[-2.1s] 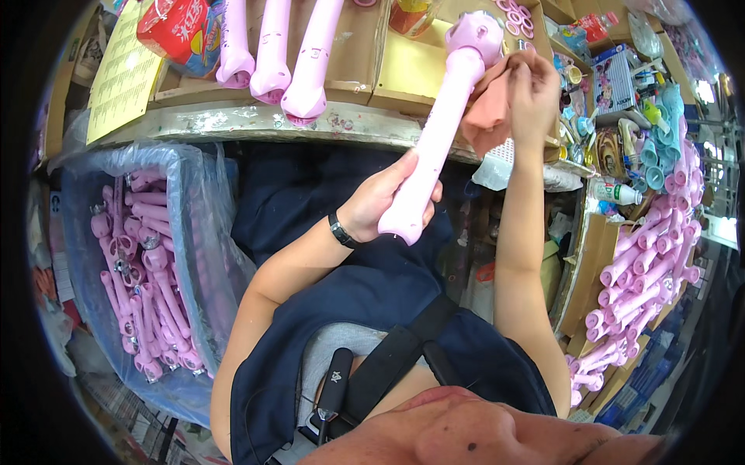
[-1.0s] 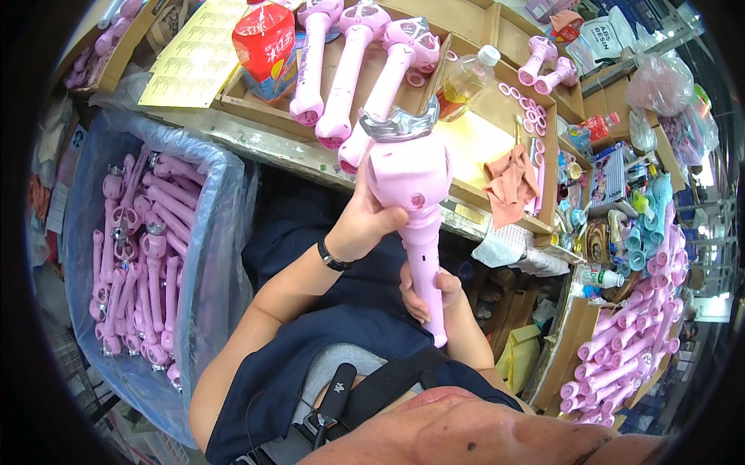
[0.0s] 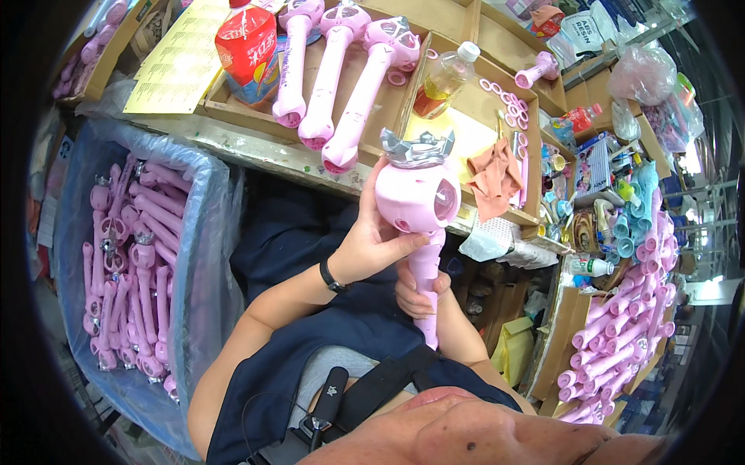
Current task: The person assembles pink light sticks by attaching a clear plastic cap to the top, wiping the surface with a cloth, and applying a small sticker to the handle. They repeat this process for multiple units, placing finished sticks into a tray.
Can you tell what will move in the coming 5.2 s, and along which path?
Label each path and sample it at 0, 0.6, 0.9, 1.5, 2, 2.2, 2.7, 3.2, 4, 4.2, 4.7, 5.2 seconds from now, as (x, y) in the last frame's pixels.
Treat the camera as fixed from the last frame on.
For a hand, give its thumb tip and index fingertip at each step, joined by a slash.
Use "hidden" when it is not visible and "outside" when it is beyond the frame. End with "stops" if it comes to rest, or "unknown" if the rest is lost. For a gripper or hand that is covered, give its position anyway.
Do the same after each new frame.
pink light stick with silver crown: (425, 238) (430, 220) (446, 215) (425, 228) (423, 237) (421, 225) (436, 216) (430, 219) (370, 204) (306, 190) (276, 239) (244, 231)
salmon wiping cloth: (494, 178) (494, 178) (494, 178) (494, 178) (494, 178) (494, 178) (494, 178) (494, 178) (494, 178) (494, 178) (472, 151) (439, 151)
left hand: (425, 242)/(386, 154) (413, 224)/(380, 152) (396, 211)/(389, 168) (402, 176)/(400, 142) (374, 208)/(425, 179) (372, 194)/(422, 167) (398, 214)/(417, 181) (427, 185)/(408, 138) (317, 193)/(392, 154) (258, 199)/(320, 138) (243, 224)/(290, 212) (202, 220)/(259, 182)
right hand: (449, 276)/(410, 282) (449, 235)/(406, 248) (441, 233)/(423, 232) (422, 244)/(408, 246) (438, 257)/(401, 258) (434, 247)/(399, 252) (433, 234)/(414, 237) (458, 229)/(417, 257) (388, 235)/(366, 245) (461, 171)/(467, 167) (485, 127)/(477, 115) (497, 162)/(505, 166)

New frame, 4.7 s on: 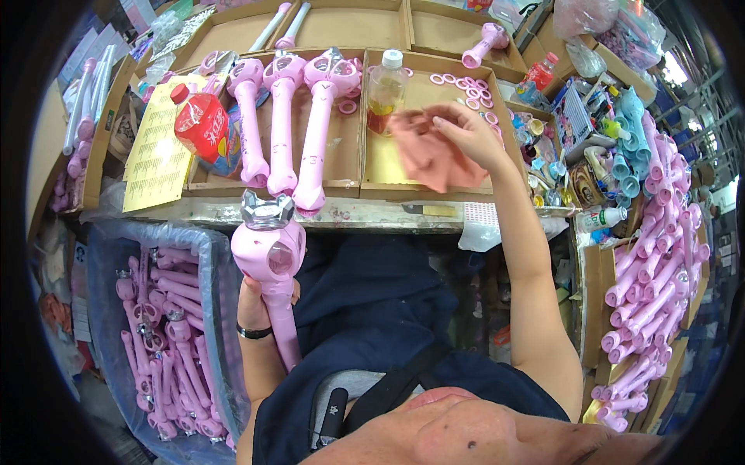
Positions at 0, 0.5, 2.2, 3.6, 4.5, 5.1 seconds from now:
pink light stick with silver crown: (276, 287) (248, 287) (291, 264) (283, 261) stops
salmon wiping cloth: (433, 151) (405, 161) stops
small red-handled screwdriver: hidden hidden (364, 232) (355, 220) (359, 217) (356, 213)
left hand: (242, 282)/(284, 260) (209, 287)/(250, 242) (256, 240)/(266, 194) (243, 234)/(263, 195) (255, 236)/(245, 193) (254, 236)/(243, 194)
right hand: (439, 123)/(428, 114) (474, 150)/(484, 150) (376, 223)/(368, 235) (371, 219)/(367, 192) (365, 217)/(368, 220) (367, 211)/(369, 214)

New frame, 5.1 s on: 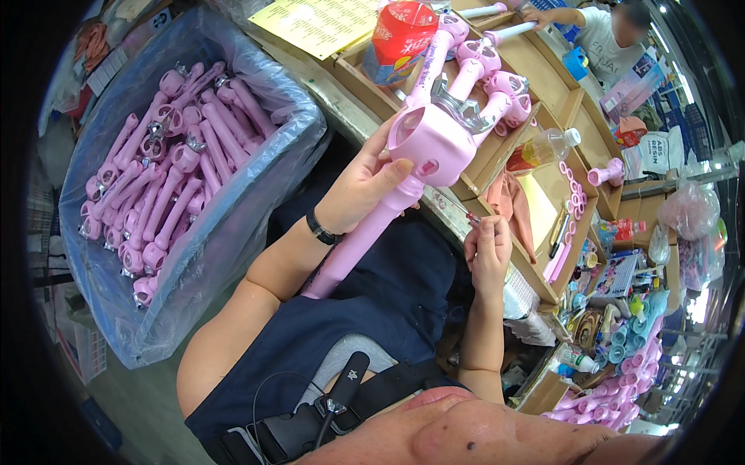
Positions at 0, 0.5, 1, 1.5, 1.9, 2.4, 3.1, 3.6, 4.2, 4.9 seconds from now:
pink light stick with silver crown: (399, 195) (398, 197) (396, 194) (410, 155) (409, 161) (399, 168) (404, 162) (396, 166) (420, 141) (483, 164)
small red-handled screwdriver: (468, 214) (468, 214) (462, 225) (419, 262) (419, 266) (443, 258) (434, 246) (420, 249) (538, 226) hidden
clear white-capped bottle of amber liquid: (541, 150) (541, 150) (541, 150) (541, 150) (541, 150) (541, 150) (541, 150) (541, 150) (541, 150) (569, 146)
left hand: (410, 161)/(410, 117) (411, 164)/(410, 119) (397, 154)/(406, 117) (425, 172)/(431, 143) (414, 168)/(431, 154) (382, 125)/(392, 101) (359, 109)/(342, 79) (373, 129)/(341, 83) (400, 202)/(404, 171) (454, 202)/(463, 152)
right hand: (480, 221)/(474, 223) (485, 217)/(474, 221) (486, 227)/(468, 242) (371, 260)/(403, 255) (374, 267)/(405, 261) (388, 293)/(416, 271) (395, 269)/(425, 255) (386, 277)/(415, 260) (539, 232)/(527, 233) (547, 142)/(574, 148)

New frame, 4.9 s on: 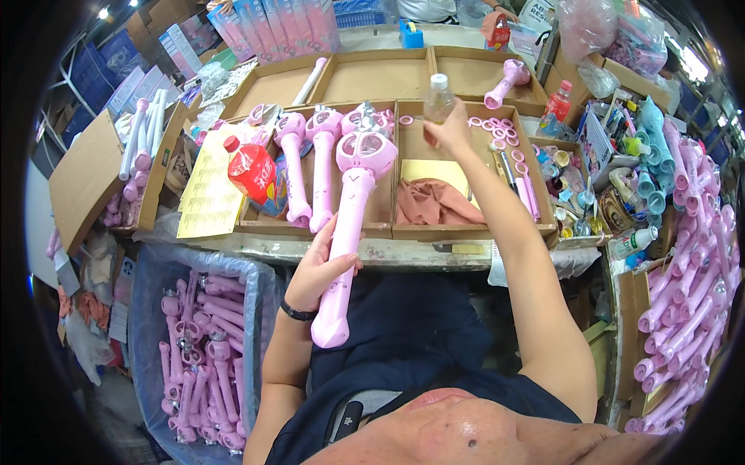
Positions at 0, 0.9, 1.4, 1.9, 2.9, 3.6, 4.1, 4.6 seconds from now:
pink light stick with silver crown: (350, 215) (349, 212) (320, 163) (312, 163) stops
salmon wiping cloth: (434, 202) (495, 164) (510, 160) stops
yellow sticker sheet: (433, 174) (433, 174) (433, 174) (433, 174) (455, 235) (450, 227) (449, 223) (456, 211)
left hand: (357, 257)/(346, 214) (358, 226)/(359, 196) (330, 176)/(328, 151) (315, 189)/(311, 158) (421, 284)/(424, 259) (406, 264)/(402, 236) (397, 250)/(393, 225) (479, 265)/(488, 230)
right hand: (425, 125)/(452, 102) (530, 142)/(537, 141) (452, 183)/(458, 166) (498, 179)/(483, 163) (493, 286)/(496, 263) (504, 259)/(508, 234) (506, 256)/(508, 239) (500, 261)/(507, 241)

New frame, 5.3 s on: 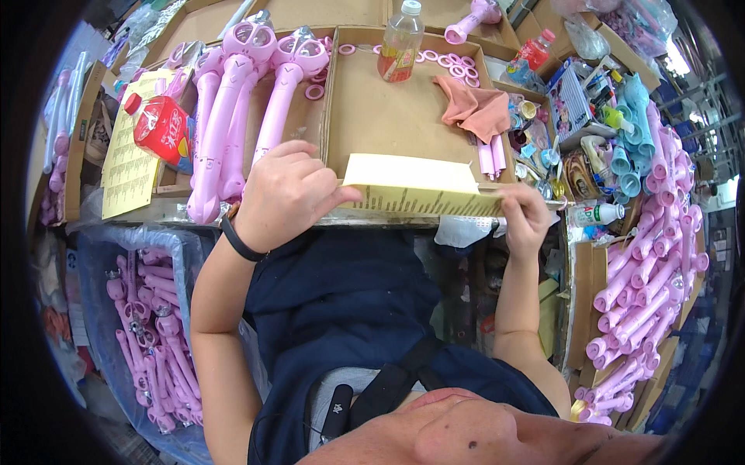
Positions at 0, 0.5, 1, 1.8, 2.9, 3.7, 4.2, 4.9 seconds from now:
clear white-capped bottle of amber liquid: (400, 44) (400, 44) (399, 42) (448, 73) stops
yellow sticker sheet: (416, 187) (406, 129) (391, 135) (353, 132) stops
small clear text sticker: hidden hidden hidden hidden hidden hidden (364, 91) (405, 80)
left hand: (355, 191)/(316, 190) (384, 89)/(367, 56) (418, 138)/(395, 98) (407, 151)/(390, 139) (382, 134)/(358, 115) (380, 133)/(355, 114) (381, 131)/(357, 114) (345, 64)/(335, 63)
right hand: (501, 191)/(501, 188) (435, 74)/(438, 75) (388, 60)/(420, 31) (365, 88)/(377, 74) (365, 92)/(361, 83) (367, 91)/(362, 74) (369, 94)/(361, 84) (407, 80)/(407, 80)

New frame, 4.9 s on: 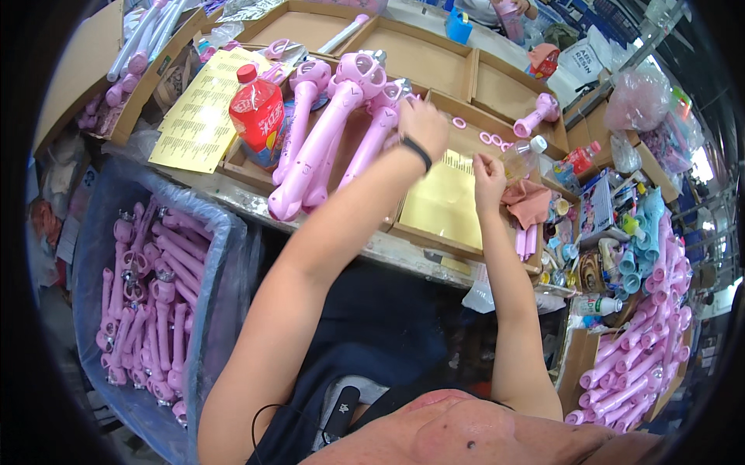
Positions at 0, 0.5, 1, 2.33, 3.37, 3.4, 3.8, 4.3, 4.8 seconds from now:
pink light stick with silver crown: (322, 130) (327, 118) (358, 205) (373, 227) (370, 237) (368, 236) (368, 130) (372, 137) (492, 80)
small clear text sticker: (474, 157) (484, 163) hidden (425, 223) (416, 222) (420, 220) (401, 190) (388, 203) hidden
left hand: (435, 127)/(426, 123) (362, 95)/(348, 81) (321, 216)/(335, 178) (362, 242)/(348, 199) (375, 260)/(349, 215) (371, 258)/(343, 212) (354, 142)/(360, 115) (384, 155)/(429, 180) (332, 242)/(352, 243)
right hand: (476, 157)/(475, 157) (492, 163)/(490, 161) (516, 241)/(516, 236) (449, 232)/(449, 227) (435, 219)/(460, 208) (444, 215)/(471, 206) (405, 248)/(425, 218) (367, 289)/(371, 257) (473, 105)/(466, 117)

